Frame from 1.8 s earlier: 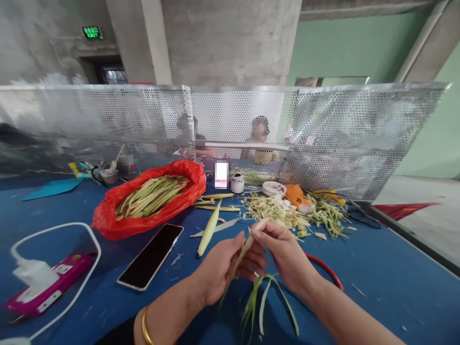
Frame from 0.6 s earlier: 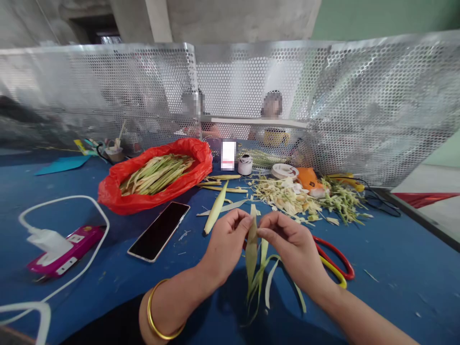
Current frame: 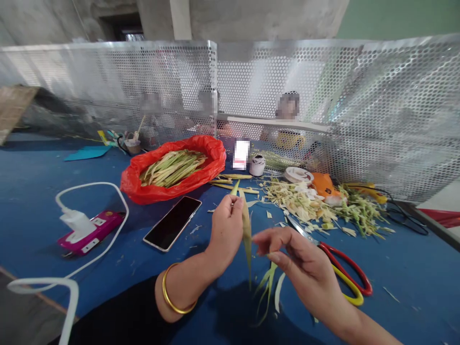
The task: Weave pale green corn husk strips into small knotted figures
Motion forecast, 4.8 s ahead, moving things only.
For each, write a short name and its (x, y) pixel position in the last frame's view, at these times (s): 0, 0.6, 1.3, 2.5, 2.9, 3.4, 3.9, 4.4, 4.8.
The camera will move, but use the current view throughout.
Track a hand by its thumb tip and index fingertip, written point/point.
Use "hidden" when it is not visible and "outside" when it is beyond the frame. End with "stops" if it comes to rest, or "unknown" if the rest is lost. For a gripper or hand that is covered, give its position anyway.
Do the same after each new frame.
pale green corn husk strip: (247, 233) (263, 248) (267, 247) (238, 226) (252, 234) (260, 239) (260, 241) (259, 234) (241, 220)
left hand: (243, 198)/(244, 209) (262, 212)/(262, 221) (272, 218)/(267, 232) (240, 197)/(239, 206) (252, 205)/(250, 213) (259, 214)/(259, 220) (262, 217)/(262, 225) (259, 211)/(257, 219) (243, 197)/(241, 205)
right hand: (270, 247)/(273, 258) (263, 229)/(268, 240) (272, 234)/(274, 244) (330, 230)/(330, 245) (328, 209)/(325, 211) (263, 233)/(264, 236) (266, 233)/(269, 244) (269, 242)/(267, 253) (272, 254)/(278, 267)

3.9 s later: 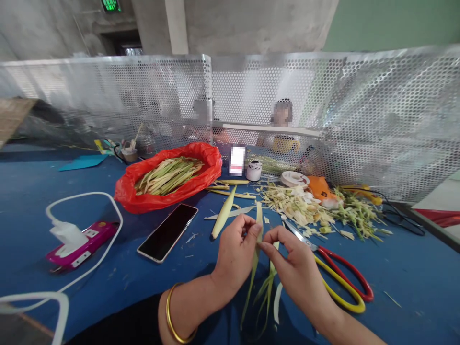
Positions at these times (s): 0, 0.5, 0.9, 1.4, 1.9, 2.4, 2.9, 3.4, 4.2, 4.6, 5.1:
pale green corn husk strip: (256, 249) (253, 242) (235, 228) (254, 223) (254, 231) (217, 196) (215, 221) stops
pale green corn husk strip: (271, 275) (271, 275) (271, 275) (271, 275) (271, 275) (271, 275) (271, 275) (272, 255) (304, 260) (280, 259) (294, 271)
left hand: (259, 223)/(259, 231) (255, 217)/(253, 225) (239, 204)/(237, 211) (252, 211)/(246, 218) (248, 205)/(248, 211) (216, 201)/(219, 199) (258, 236)/(254, 237) (268, 242)/(268, 247) (303, 261)/(294, 266) (288, 249)/(282, 250) (303, 270)/(294, 269)
right hand: (263, 240)/(266, 251) (266, 249)/(264, 262) (269, 262)/(275, 276) (265, 235)/(262, 239) (262, 243)/(266, 259) (307, 259)/(301, 260) (311, 261)/(306, 268) (306, 270)/(300, 281) (314, 246)/(308, 254) (329, 243)/(323, 251) (320, 243)/(317, 251)

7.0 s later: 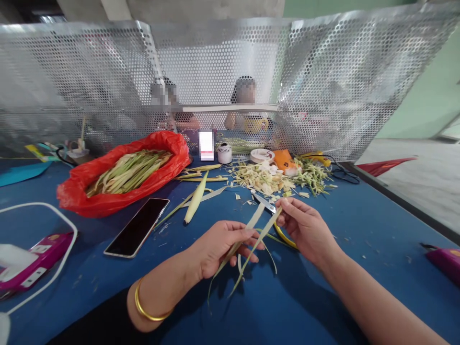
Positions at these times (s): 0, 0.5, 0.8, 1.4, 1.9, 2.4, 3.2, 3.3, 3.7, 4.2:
pale green corn husk strip: (173, 212) (173, 212) (173, 212) (161, 204) (134, 189) (174, 206) (249, 208) (251, 219) (248, 247) (240, 245)
pale green corn husk strip: (244, 232) (228, 205) (185, 197) (178, 190) (165, 192) (197, 206) (251, 231) (249, 229) (250, 238) (245, 235)
narrow pale corn husk strip: (260, 238) (271, 232) (269, 232) (263, 233) (208, 183) (189, 183) stops
left hand: (257, 230)/(258, 238) (228, 214)/(235, 218) (182, 205)/(182, 204) (179, 192)/(181, 194) (166, 193)/(170, 190) (199, 211)/(202, 207) (246, 209)/(245, 214) (253, 215)/(252, 218) (256, 224)/(255, 228) (253, 223)/(249, 232)
right hand: (281, 200)/(278, 205) (288, 200)/(286, 204) (282, 203)/(280, 206) (281, 204)/(279, 206) (214, 185)/(219, 187) (218, 180)/(217, 183) (266, 195)/(264, 198) (264, 196)/(262, 191) (262, 197)/(260, 193) (256, 204)/(259, 205)

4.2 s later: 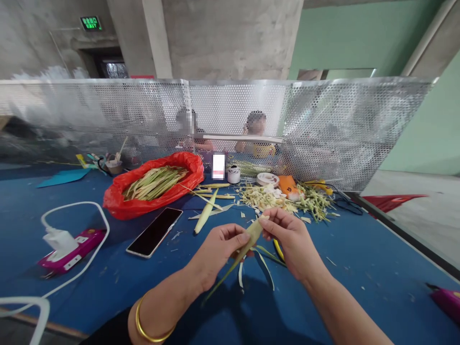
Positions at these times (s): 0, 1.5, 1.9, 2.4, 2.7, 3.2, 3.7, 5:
pale green corn husk strip: (244, 244) (237, 261) (231, 264) (216, 258) (216, 250) (234, 253) (238, 260) (219, 248)
pale green corn husk strip: (249, 242) (256, 255) (245, 262) (218, 259) (218, 251) (237, 254) (240, 261) (221, 249)
long green corn husk strip: (267, 254) (267, 254) (267, 254) (267, 254) (234, 247) (245, 256) (246, 263) (217, 246)
curled pale corn husk strip: (256, 253) (256, 253) (256, 253) (256, 253) (256, 253) (256, 253) (256, 253) (262, 242)
left hand: (256, 233)/(252, 241) (264, 231)/(261, 240) (265, 228)/(264, 245) (243, 213)/(242, 223) (233, 213)/(233, 219) (247, 221)/(252, 230) (251, 223)/(257, 232) (233, 212)/(236, 221)
right hand: (259, 218)/(261, 220) (255, 223)/(255, 223) (256, 221)/(260, 227) (251, 235)/(244, 235) (250, 245)/(246, 254) (245, 228)/(250, 237) (247, 232)/(255, 237) (257, 223)/(261, 229)

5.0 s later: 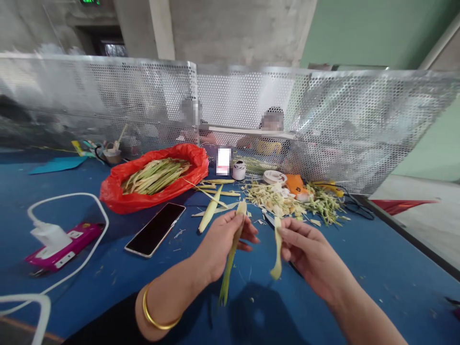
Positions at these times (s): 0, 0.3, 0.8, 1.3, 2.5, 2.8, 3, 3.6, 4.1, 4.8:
pale green corn husk strip: (231, 254) (239, 268) (244, 271) (236, 278) (240, 231) (250, 241) (248, 248) (238, 258) (251, 260) (255, 256)
pale green corn husk strip: (231, 254) (239, 268) (244, 271) (236, 278) (240, 231) (250, 241) (248, 248) (238, 258) (251, 260) (255, 256)
long green corn husk strip: (231, 254) (240, 268) (245, 271) (238, 279) (240, 231) (252, 241) (252, 247) (241, 256) (256, 259) (261, 254)
curled pale corn husk strip: (278, 249) (257, 251) (251, 263) (251, 280) (241, 231) (253, 240) (253, 247) (243, 255) (259, 258) (266, 253)
left hand: (244, 213)/(248, 223) (261, 221)/(261, 234) (265, 225)/(263, 241) (268, 222)/(267, 236) (229, 214)/(232, 206) (254, 231)/(251, 252) (255, 237)/(252, 259) (254, 234)/(253, 254) (274, 237)/(273, 244) (279, 226)/(278, 237)
right hand: (275, 228)/(277, 234) (259, 227)/(262, 234) (260, 227)/(265, 222) (263, 219)/(263, 217) (259, 229)/(259, 244) (256, 238)/(255, 251) (257, 242)/(256, 253) (257, 230)/(253, 230) (266, 225)/(271, 240) (281, 214)/(277, 225)

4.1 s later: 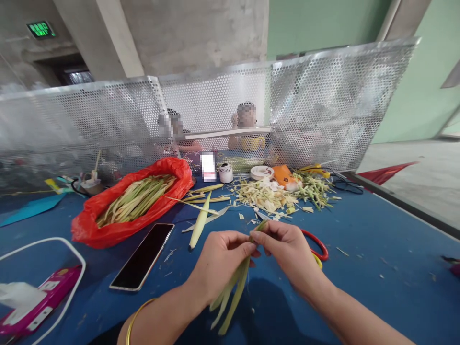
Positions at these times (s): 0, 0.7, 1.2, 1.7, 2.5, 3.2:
pale green corn husk strip: (239, 273) (241, 269) (235, 276) (237, 276) (238, 277) (216, 257)
pale green corn husk strip: (239, 273) (241, 269) (235, 276) (237, 276) (238, 277) (216, 257)
long green corn husk strip: (239, 273) (241, 269) (235, 276) (237, 276) (238, 277) (216, 257)
curled pale corn husk strip: (239, 273) (241, 269) (235, 276) (237, 276) (238, 277) (216, 257)
left hand: (260, 242)/(262, 248) (262, 229)/(264, 240) (260, 230)/(260, 245) (258, 228)/(260, 242) (263, 231)/(264, 248) (225, 215)/(228, 221)
right hand: (250, 231)/(258, 245) (261, 216)/(262, 227) (257, 223)/(260, 233) (259, 224)/(262, 232) (256, 225)/(262, 239) (267, 220)/(267, 219)

